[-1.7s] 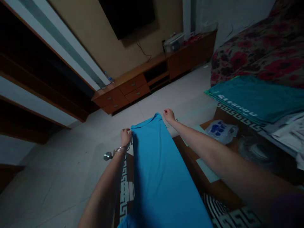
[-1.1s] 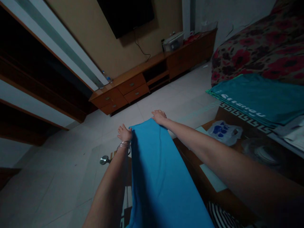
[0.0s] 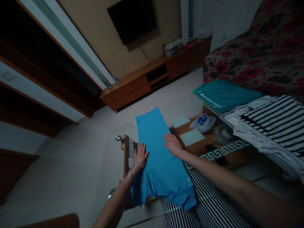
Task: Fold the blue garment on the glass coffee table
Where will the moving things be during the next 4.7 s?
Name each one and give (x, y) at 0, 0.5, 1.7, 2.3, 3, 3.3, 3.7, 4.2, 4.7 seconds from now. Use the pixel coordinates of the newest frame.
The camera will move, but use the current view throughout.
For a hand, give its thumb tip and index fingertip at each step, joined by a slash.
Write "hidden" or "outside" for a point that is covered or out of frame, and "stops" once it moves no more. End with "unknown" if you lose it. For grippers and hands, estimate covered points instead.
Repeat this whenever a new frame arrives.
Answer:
left hand: (148, 151)/(146, 143) (153, 185)/(154, 173) (138, 209)/(143, 202) (147, 207)/(151, 205) (149, 200)/(151, 200) (149, 200)/(151, 202) (152, 209)/(155, 205) (151, 213)/(154, 213) (146, 218)/(149, 217)
right hand: (164, 144)/(163, 137) (184, 173)/(178, 166) outside/(200, 227) (190, 222)/(190, 223) (190, 222)/(189, 221) (190, 221)/(190, 221) (192, 221)/(191, 222) (192, 220)/(191, 220) (207, 222)/(203, 214)

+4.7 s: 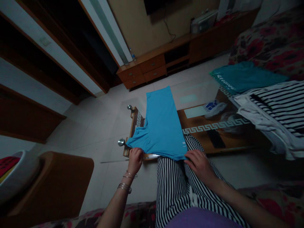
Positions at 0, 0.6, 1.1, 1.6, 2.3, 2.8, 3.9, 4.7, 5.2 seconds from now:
left hand: (142, 153)/(144, 154) (129, 144)/(127, 143) (127, 144)/(126, 139) (155, 137)/(149, 126) (149, 154)/(150, 151) (149, 154)/(143, 147) (147, 161)/(149, 159) (148, 124)/(148, 123) (151, 128)/(149, 126)
right hand: (186, 160)/(184, 157) (189, 158)/(182, 155) (140, 131)/(141, 126) unknown

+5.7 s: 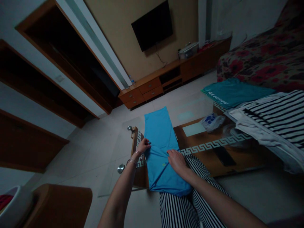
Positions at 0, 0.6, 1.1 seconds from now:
left hand: (150, 146)/(149, 143) (156, 157)/(153, 148) (149, 170)/(148, 162)
right hand: (170, 156)/(168, 154) (175, 164)/(173, 156) (203, 185)/(198, 186)

